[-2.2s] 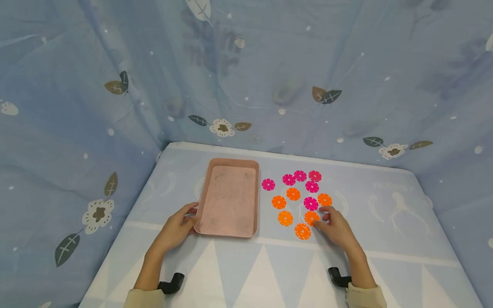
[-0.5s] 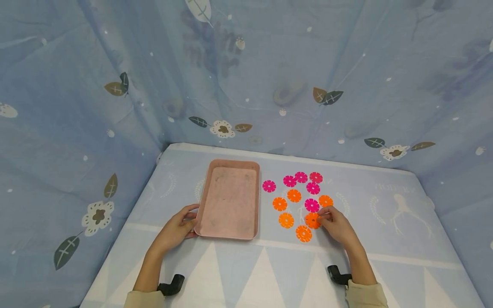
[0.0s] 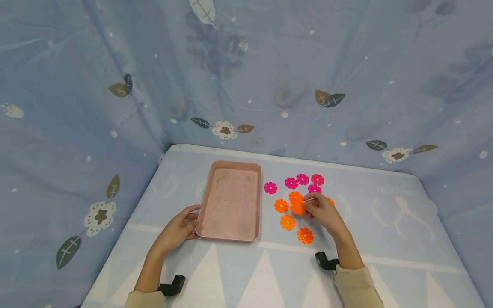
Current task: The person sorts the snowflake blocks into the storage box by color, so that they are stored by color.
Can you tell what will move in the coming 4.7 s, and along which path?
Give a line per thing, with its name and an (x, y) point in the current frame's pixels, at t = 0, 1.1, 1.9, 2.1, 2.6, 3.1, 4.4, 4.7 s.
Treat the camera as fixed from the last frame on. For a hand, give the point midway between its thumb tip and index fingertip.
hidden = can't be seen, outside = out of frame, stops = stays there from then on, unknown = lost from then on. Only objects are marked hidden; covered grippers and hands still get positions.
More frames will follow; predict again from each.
orange snowflake block: (299, 206) (231, 170) (220, 175) stops
right hand: (301, 202) (233, 169) (224, 174) (225, 174) (233, 173) (258, 186) (327, 196) (329, 202)

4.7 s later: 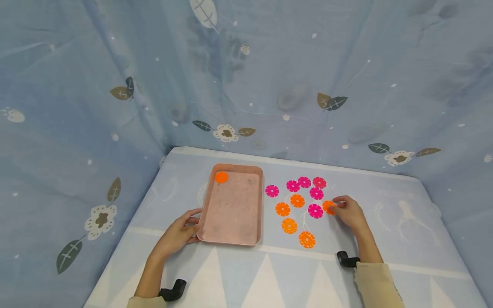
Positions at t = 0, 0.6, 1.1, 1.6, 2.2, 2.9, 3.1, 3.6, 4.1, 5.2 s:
orange snowflake block: (330, 207) (330, 206) (333, 208) (327, 205) (294, 186) (247, 170) (237, 170) (234, 178) stops
right hand: (331, 205) (331, 207) (336, 205) (329, 199) (297, 180) (249, 167) (240, 168) (236, 175) (238, 172) (284, 199)

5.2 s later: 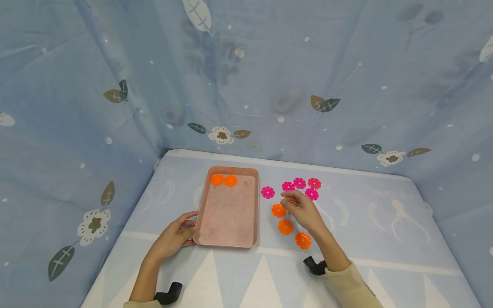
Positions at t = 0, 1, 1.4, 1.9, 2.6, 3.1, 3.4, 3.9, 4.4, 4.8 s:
orange snowflake block: (303, 240) (303, 240) (303, 240) (304, 240) (298, 228) (278, 205) (267, 188) (251, 174) (246, 179) (245, 182)
right hand: (279, 200) (302, 238) (303, 240) (305, 236) (302, 225) (282, 203) (271, 185) (253, 172) (248, 175) (250, 174)

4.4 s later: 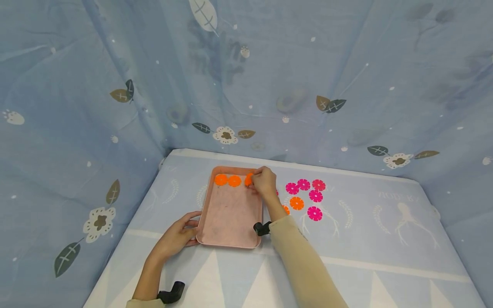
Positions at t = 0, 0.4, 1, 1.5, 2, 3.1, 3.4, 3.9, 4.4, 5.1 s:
light orange snowflake block: (289, 228) (289, 228) (289, 228) (289, 228) (289, 228) (289, 228) (289, 228) (290, 227) (276, 208) (234, 180)
right hand: (252, 176) (254, 175) (271, 175) (289, 198) (293, 216) (289, 228) (291, 225) (293, 222) (279, 204) (237, 178)

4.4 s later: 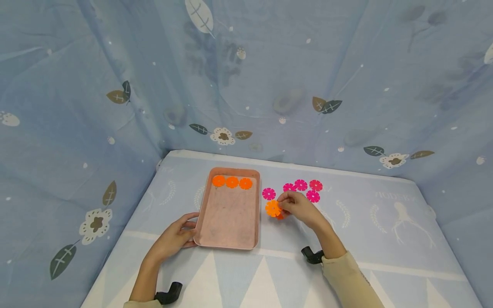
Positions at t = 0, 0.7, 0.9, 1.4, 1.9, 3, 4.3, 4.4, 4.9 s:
light orange snowflake block: (273, 209) (231, 181) (222, 183) (218, 194) stops
right hand: (276, 204) (234, 179) (227, 181) (221, 189) (223, 188) (265, 197) (280, 213) (280, 213) (284, 210)

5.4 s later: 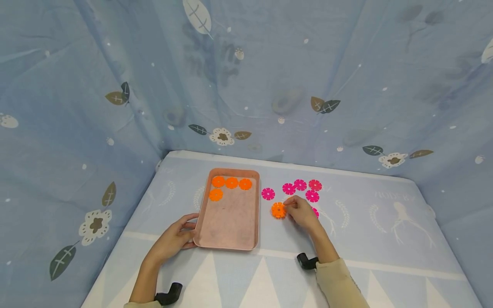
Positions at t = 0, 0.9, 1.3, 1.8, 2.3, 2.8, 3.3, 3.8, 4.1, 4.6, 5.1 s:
orange snowflake block: (279, 210) (246, 184) (233, 183) (231, 195) stops
right hand: (283, 206) (249, 181) (236, 181) (234, 190) (235, 188) (252, 189) (276, 195) (294, 195) (295, 199) stops

